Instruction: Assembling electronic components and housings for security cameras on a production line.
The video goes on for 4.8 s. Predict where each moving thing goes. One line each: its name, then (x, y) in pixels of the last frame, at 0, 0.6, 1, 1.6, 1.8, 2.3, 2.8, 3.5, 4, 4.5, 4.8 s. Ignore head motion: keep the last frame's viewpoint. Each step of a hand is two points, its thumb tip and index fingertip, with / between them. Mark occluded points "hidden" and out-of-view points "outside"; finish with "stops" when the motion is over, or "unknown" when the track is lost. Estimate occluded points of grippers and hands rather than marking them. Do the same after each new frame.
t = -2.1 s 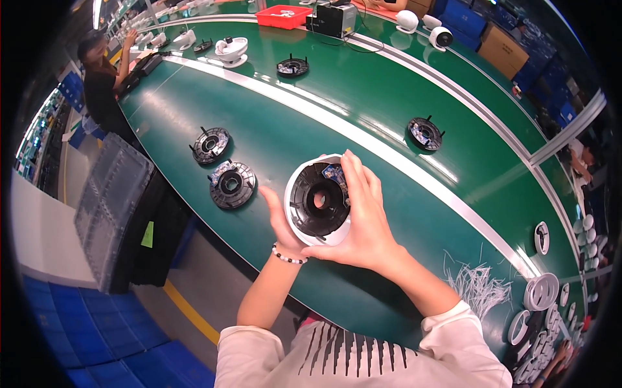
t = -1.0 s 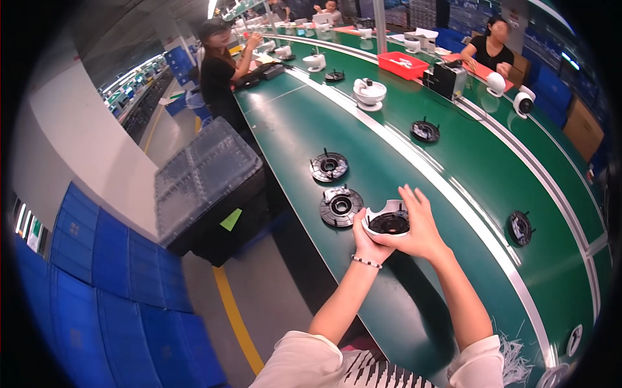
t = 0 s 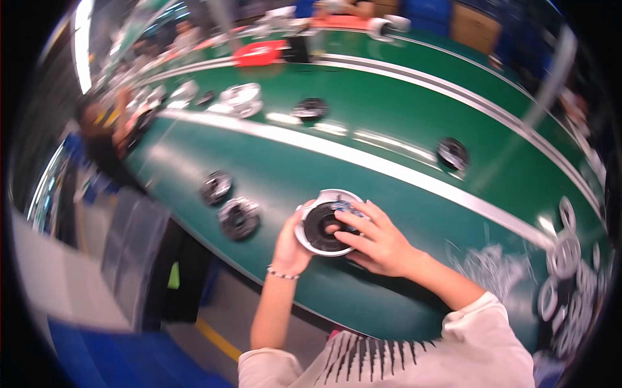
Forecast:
black round camera plate with circuit board: (329, 226) (447, 142) (483, 158) (537, 190) stops
white plastic housing ring: (329, 223) (447, 142) (533, 168) (537, 190) stops
black round camera plate with circuit board: (452, 154) (452, 154) (452, 154) (468, 168) (447, 172) (446, 182) (469, 215) (453, 222) (463, 214) (462, 176) (468, 159)
white plastic housing ring: (548, 298) (548, 298) (554, 304) (435, 286) (431, 281) (439, 270) (478, 214) (459, 221) (468, 213) (464, 176) (469, 159)
left hand: (299, 211)/(318, 201) (388, 119)/(398, 118) (462, 137)/(469, 118) (468, 163)/(469, 153) (446, 173)/(447, 156) (441, 186)/(440, 170) (451, 211)/(470, 203) (425, 189)/(456, 202) (442, 202)/(457, 197) (440, 160)/(449, 158) (450, 142)/(452, 144)
right hand: (354, 257)/(341, 235) (551, 292)/(561, 288) (550, 300)/(548, 307) (429, 325)/(432, 315) (424, 315)/(439, 262) (425, 301)/(449, 242) (456, 241)/(492, 201) (438, 251)/(481, 200) (432, 238)/(484, 204) (523, 235)/(538, 229) (575, 265)/(582, 263)

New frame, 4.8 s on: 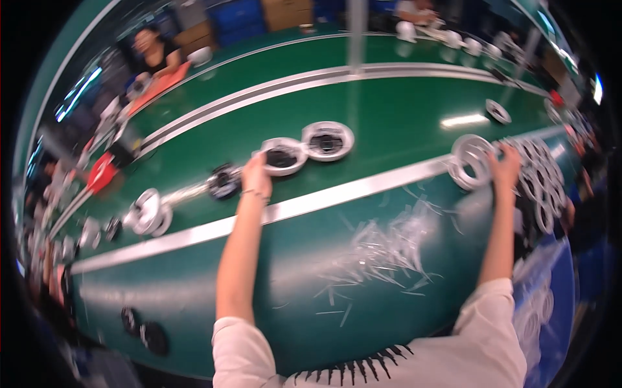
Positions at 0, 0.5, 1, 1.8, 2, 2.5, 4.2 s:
black round camera plate with circuit board: (281, 157) (281, 173) stops
white plastic housing ring: (282, 156) (282, 173) stops
white plastic housing ring: (474, 158) (435, 162) (166, 321) (65, 342) (81, 361) hidden hidden
black round camera plate with circuit board: (224, 181) (224, 181) (224, 181) (224, 181) (224, 181) (224, 181) (324, 180)
white plastic housing ring: hidden hidden (428, 315) (428, 315) hidden hidden (451, 117)
left hand: (258, 153)/(263, 151) (291, 227)/(270, 190) (161, 343)/(163, 332) (122, 343)/(123, 338) (133, 349)/(131, 343) (105, 347)/(108, 354) (313, 183)/(303, 169)
right hand: (494, 154)/(502, 145) (460, 140)/(461, 138) (323, 298)/(307, 265) (371, 290)/(350, 272) (361, 287)/(339, 270) (363, 257)/(348, 234) (480, 124)/(477, 89)

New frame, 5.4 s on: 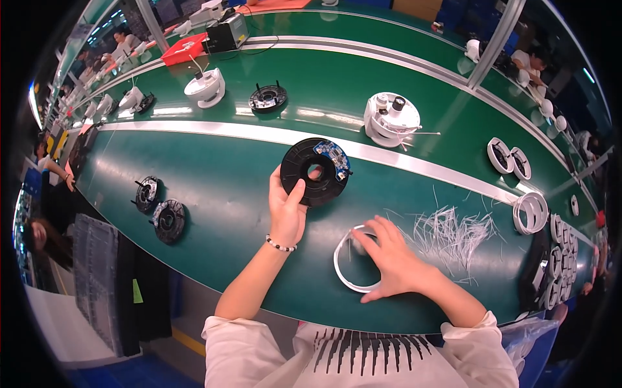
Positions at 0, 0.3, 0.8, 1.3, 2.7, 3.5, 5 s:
black round camera plate with circuit board: (315, 172) (331, 184) (332, 212) (331, 222) (379, 111) (405, 117) (405, 117)
white plastic housing ring: (360, 259) (371, 189) (338, 205) (332, 221) (383, 111) (406, 117) (406, 117)
black round camera plate with circuit board: (267, 98) (267, 98) (267, 98) (267, 98) (267, 98) (355, 105) (357, 113)
white plastic housing ring: (533, 211) (533, 211) (533, 211) (533, 211) (533, 211) (532, 220) (327, 253)
left hand: (301, 180)/(291, 162) (321, 192)/(314, 165) (301, 179)/(337, 181) (295, 181)/(346, 188) (364, 92)/(376, 95) (342, 109)/(333, 89) (329, 127)/(325, 112)
right hand: (369, 293)/(358, 229) (348, 228)/(400, 159) (327, 245)/(366, 168) (333, 262)/(345, 187) (550, 222)/(558, 218) (548, 211)/(549, 214) (320, 283)/(334, 226)

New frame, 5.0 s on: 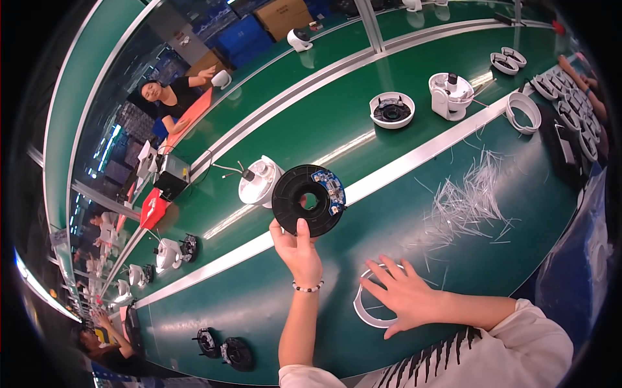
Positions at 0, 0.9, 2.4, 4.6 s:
black round camera plate with circuit board: (308, 201) (401, 237) (434, 213) (416, 104)
white plastic housing ring: (381, 297) (408, 233) (436, 213) (416, 104)
left hand: (301, 219)/(290, 207) (367, 223)/(398, 210) (416, 214)/(433, 188) (347, 256)/(316, 229)
right hand: (389, 326)/(368, 280) (412, 276)/(413, 193) (428, 248)/(458, 169) (505, 166)/(504, 162)

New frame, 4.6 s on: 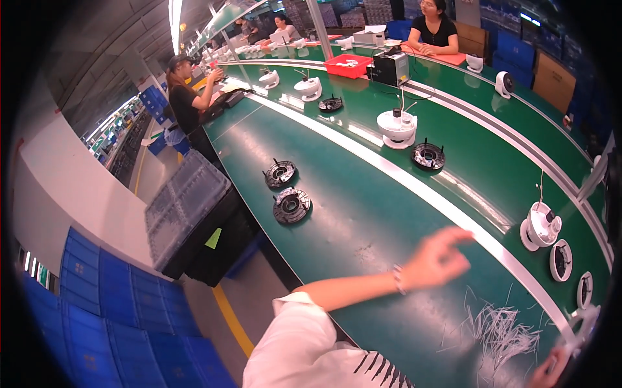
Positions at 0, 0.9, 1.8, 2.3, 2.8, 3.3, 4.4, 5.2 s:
black round camera plate with circuit board: (428, 156) (428, 156) (404, 161) (316, 153) (312, 158) (311, 160) (309, 158) (382, 206)
white plastic housing ring: (577, 333) (475, 332) (460, 335) (414, 307) (354, 275) (264, 171) (264, 171) (367, 161)
left hand: (460, 267)/(470, 234) (488, 267)/(494, 268) (400, 156)/(397, 149) (314, 153)/(314, 149) (318, 163)/(312, 153) (316, 168)/(312, 155) (306, 159)/(303, 153) (373, 231)/(389, 200)
right hand: (541, 345)/(544, 342) (439, 353)/(508, 312) (466, 335)/(489, 303) (430, 328)/(429, 273) (337, 300)/(367, 250) (227, 179)/(202, 131) (317, 240)/(321, 188) (372, 215)/(431, 197)

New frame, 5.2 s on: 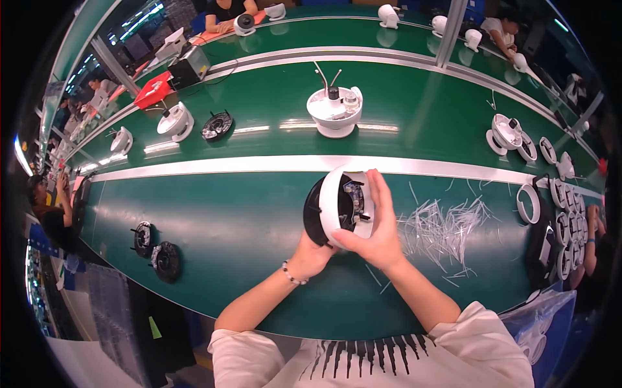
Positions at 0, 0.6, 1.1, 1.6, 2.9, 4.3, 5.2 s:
black round camera plate with circuit board: (330, 210) (341, 207) (365, 220) (370, 199) (456, 116) stops
white plastic housing ring: (348, 206) (352, 196) (358, 230) (371, 201) (456, 116) stops
black round camera plate with circuit board: (217, 125) (217, 125) (217, 125) (217, 125) (329, 107) (393, 147) (391, 198)
white plastic housing ring: (528, 204) (528, 204) (528, 204) (528, 204) (560, 185) (444, 216) (399, 176)
left hand: (340, 240)/(330, 198) (308, 180)/(347, 177) (324, 178)/(374, 177) (351, 178)/(372, 166) (329, 109)/(323, 94) (385, 157)/(377, 138) (364, 174)/(397, 171)
right hand: (338, 232)/(375, 170) (330, 246)/(365, 168) (380, 259)/(363, 172) (365, 236)/(391, 163) (548, 204)/(549, 207) (440, 261)/(468, 177) (422, 187)/(419, 152)

